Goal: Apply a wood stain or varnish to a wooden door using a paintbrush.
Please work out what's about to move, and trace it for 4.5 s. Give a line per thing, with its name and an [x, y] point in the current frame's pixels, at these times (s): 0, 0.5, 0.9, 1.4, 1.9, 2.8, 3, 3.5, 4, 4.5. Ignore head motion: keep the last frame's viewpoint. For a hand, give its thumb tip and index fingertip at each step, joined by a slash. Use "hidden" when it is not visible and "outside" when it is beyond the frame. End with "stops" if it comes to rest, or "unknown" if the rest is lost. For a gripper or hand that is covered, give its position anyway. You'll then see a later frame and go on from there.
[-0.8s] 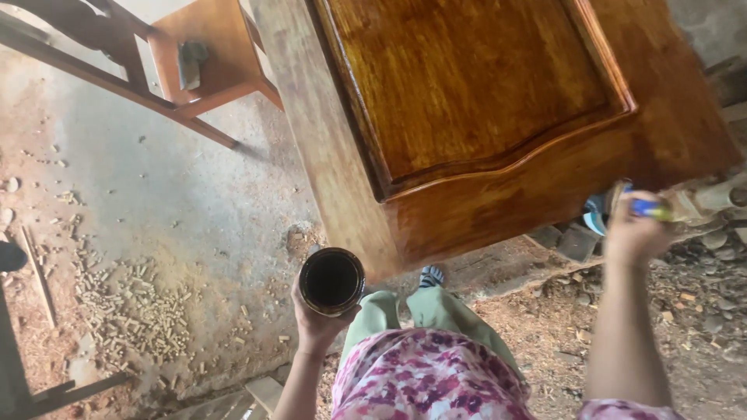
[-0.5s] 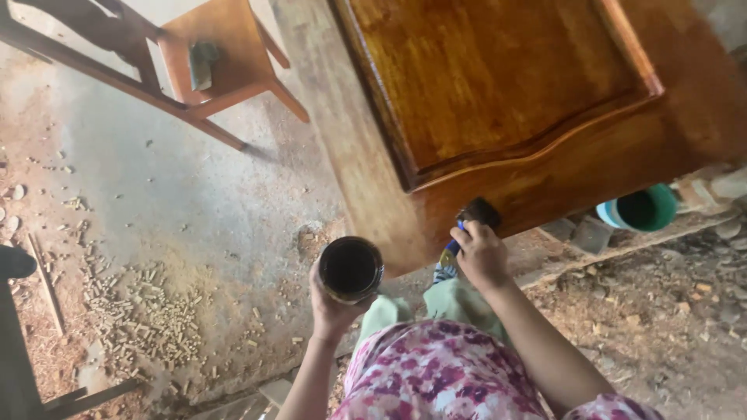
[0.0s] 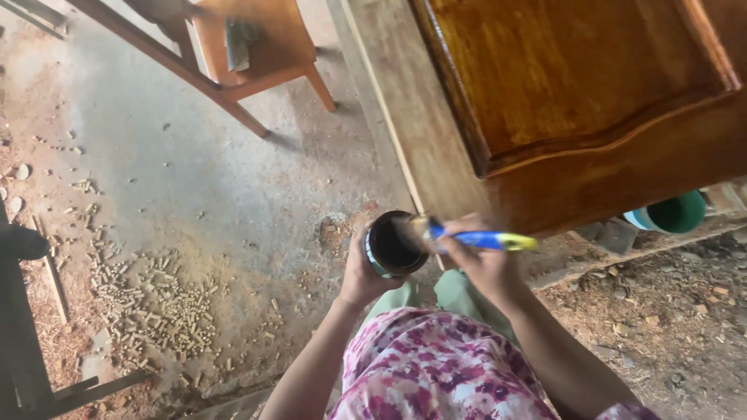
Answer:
open can of dark wood stain: [397, 244] [366, 246] [365, 235] [374, 225] [372, 227] [347, 245] [348, 247] [343, 252] [344, 254] [348, 258]
paintbrush with blue and yellow handle: [461, 238] [367, 251] [373, 229] [416, 210] [511, 229] [564, 257] [551, 212] [478, 217] [478, 225] [523, 245]
left hand: [406, 276]/[371, 224] [378, 282]/[340, 224] [372, 270]/[336, 213] [377, 258]/[342, 203] [374, 261]/[344, 202] [364, 273]/[322, 231] [367, 276]/[321, 232] [361, 282]/[315, 238] [359, 284]/[318, 240] [365, 289]/[325, 244]
right hand: [447, 241]/[450, 232] [359, 257]/[361, 244] [367, 236]/[370, 229] [406, 211]/[412, 202] [509, 220]/[518, 221] [559, 242]/[568, 250] [540, 209]/[548, 207] [476, 220]/[478, 222] [473, 222]/[475, 221] [522, 255]/[517, 272]

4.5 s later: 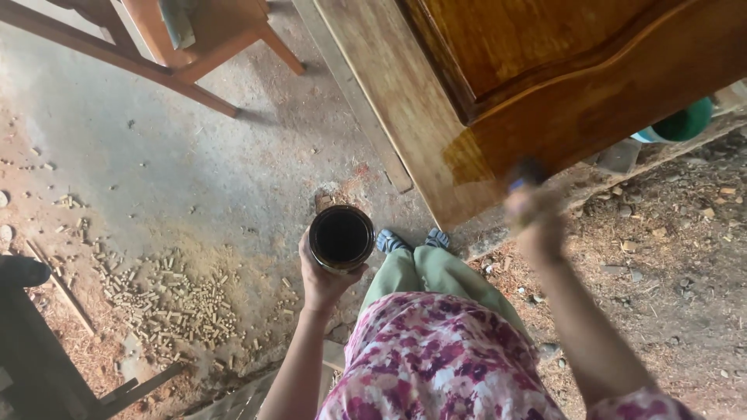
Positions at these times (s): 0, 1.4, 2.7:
open can of dark wood stain: [341, 238] [334, 256] [346, 260]
paintbrush with blue and yellow handle: [523, 191] [456, 202] [448, 110]
left hand: [365, 265]/[312, 228] [364, 276]/[305, 253] [373, 283]/[314, 255]
right hand: [523, 202]/[519, 221] [449, 205]/[453, 205] [440, 119]/[445, 119]

